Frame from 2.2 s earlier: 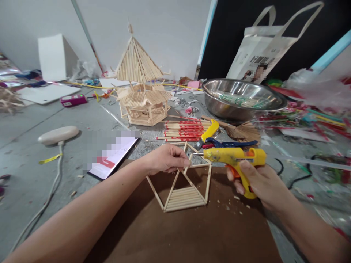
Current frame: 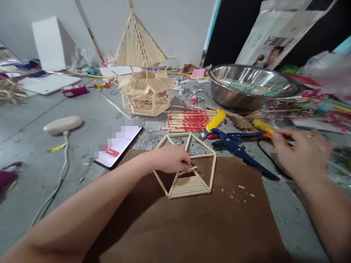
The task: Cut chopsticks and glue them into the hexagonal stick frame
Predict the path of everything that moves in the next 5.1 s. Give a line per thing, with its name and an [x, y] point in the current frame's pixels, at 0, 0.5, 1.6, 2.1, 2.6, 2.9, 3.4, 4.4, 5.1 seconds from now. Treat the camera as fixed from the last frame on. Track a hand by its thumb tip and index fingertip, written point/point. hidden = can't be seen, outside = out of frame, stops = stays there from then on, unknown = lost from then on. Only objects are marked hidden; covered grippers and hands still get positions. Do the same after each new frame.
yellow hot glue gun: [268, 129] [275, 137] stops
short cut chopstick piece: [190, 169] [189, 174] [187, 175] stops
right hand: [276, 135]/[279, 133] [233, 154]/[231, 152] [212, 192]/[204, 176] [212, 193]/[201, 178] stops

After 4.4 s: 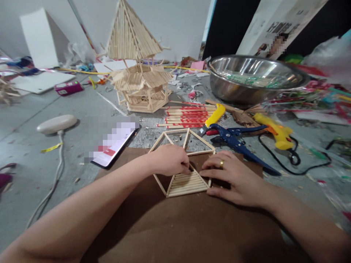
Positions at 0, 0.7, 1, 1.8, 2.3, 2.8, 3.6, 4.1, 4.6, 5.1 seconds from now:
wooden chopstick: hidden hidden hidden hidden hidden hidden [240, 80] [227, 132] [235, 136] [232, 127]
wooden chopstick: hidden hidden hidden hidden hidden hidden [242, 82] [228, 134] [235, 138] [233, 129]
clear and red chopstick wrapper: hidden hidden hidden hidden hidden hidden [231, 87] [219, 134] [217, 140] [208, 133]
left hand: [191, 171]/[186, 172] [190, 164]/[186, 168] [189, 138]/[187, 143] [174, 124]/[172, 132] [164, 122]/[166, 122] [150, 111]/[150, 108] [181, 128]/[183, 115] [194, 141]/[186, 145] [196, 144]/[188, 150] [190, 137]/[182, 144]
right hand: [210, 191]/[200, 177] [211, 192]/[201, 176] [210, 190]/[202, 177] [232, 123]/[228, 125] [193, 124]/[194, 121] [195, 124]/[195, 122] [225, 89]/[221, 88] [243, 124]/[234, 127] [224, 136]/[216, 136] [245, 125]/[227, 127]

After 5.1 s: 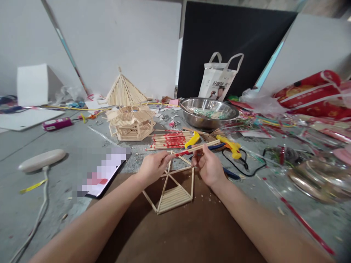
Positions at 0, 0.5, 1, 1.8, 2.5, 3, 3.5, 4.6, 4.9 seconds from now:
wooden chopstick: [197, 147] [215, 138] [207, 140] [190, 156] stops
wooden chopstick: [198, 148] [215, 140] [207, 141] [191, 158] stops
clear and red chopstick wrapper: [184, 153] [175, 147] [153, 126] hidden hidden hidden hidden hidden hidden
left hand: [172, 157]/[168, 163] [163, 150]/[160, 156] [147, 145]/[143, 138] [155, 150]/[156, 146] [149, 146]/[152, 148] [150, 147]/[153, 149] [153, 149]/[155, 150] [167, 164]/[168, 159] [169, 164]/[169, 162]
right hand: [203, 145]/[195, 148] [229, 134]/[225, 135] [233, 137]/[231, 137] [204, 154]/[201, 153] stops

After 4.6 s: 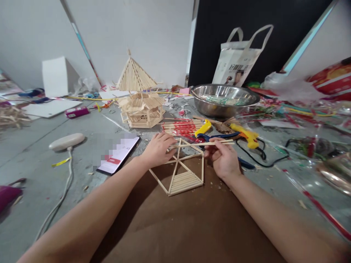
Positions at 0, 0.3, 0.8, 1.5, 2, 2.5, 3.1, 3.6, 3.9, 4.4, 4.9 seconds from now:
wooden chopstick: [201, 143] [202, 143] [202, 130] [184, 125] [185, 125] [182, 122] [181, 120] [179, 119] [179, 119] [178, 119] [181, 120]
wooden chopstick: [201, 145] [202, 144] [202, 137] [187, 133] [188, 133] [186, 130] [186, 128] [183, 126] [183, 127] [183, 126] [184, 129]
yellow utility knife: [203, 129] [203, 129] [203, 129] [203, 129] [203, 129] [207, 123] [212, 120] hidden hidden hidden hidden
blue-handled cutting pliers: [217, 137] [217, 137] [217, 137] [217, 137] [236, 132] [230, 141] stops
left hand: [175, 149]/[177, 144] [178, 149]/[178, 148] [177, 143]/[173, 149] [169, 139]/[167, 144] [170, 139]/[168, 146] [169, 137]/[168, 142] stops
right hand: [216, 141]/[213, 140] [215, 140]/[211, 139] [208, 135]/[204, 135] [206, 139]/[204, 138] [213, 134]/[211, 134] [197, 138]/[192, 137] [197, 134]/[197, 135] [199, 124]/[196, 122] [193, 138]/[191, 138] [194, 193]/[189, 196] [218, 188]/[219, 195]

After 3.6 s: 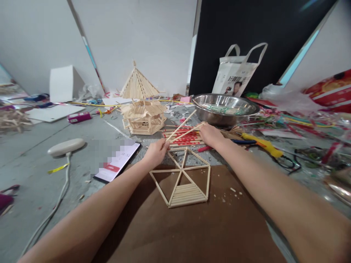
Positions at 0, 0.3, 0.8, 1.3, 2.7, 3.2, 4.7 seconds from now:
wooden chopstick: [180, 126] [180, 127] [180, 127] [182, 128] [182, 131] [186, 134] [182, 119]
wooden chopstick: [184, 134] [185, 135] [184, 134] [186, 137] [186, 139] [190, 140] [185, 128]
left hand: [169, 142]/[169, 150] [168, 142]/[168, 149] [167, 142]/[167, 149] [169, 144]/[168, 151] [169, 147]/[167, 152] [173, 145]/[171, 149] [167, 135]/[166, 140]
right hand: [200, 132]/[197, 130] [194, 147]/[193, 146] [196, 206]/[191, 210] [222, 201]/[223, 209] [217, 171]/[207, 164] [215, 165]/[218, 167] [183, 159]/[183, 164]

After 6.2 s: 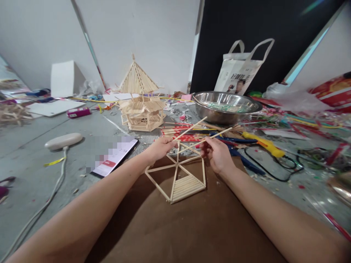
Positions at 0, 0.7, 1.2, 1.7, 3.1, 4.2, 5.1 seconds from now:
wooden chopstick: [189, 130] [172, 127] [193, 143] [189, 147] [189, 130] [189, 134] [196, 134]
wooden chopstick: [205, 140] [203, 144] [207, 141] [208, 142] [204, 148] [209, 164] [209, 168]
left hand: [179, 141]/[178, 149] [165, 136]/[162, 143] [186, 155]/[180, 158] [187, 152]/[178, 157] [181, 142]/[175, 152] [178, 144]/[173, 152] [183, 147]/[177, 156]
right hand: [205, 137]/[204, 142] [203, 139]/[202, 143] [202, 140]/[200, 143] [195, 149]/[192, 147] [198, 151]/[198, 153] [202, 167]/[197, 165] [202, 172]/[196, 172]

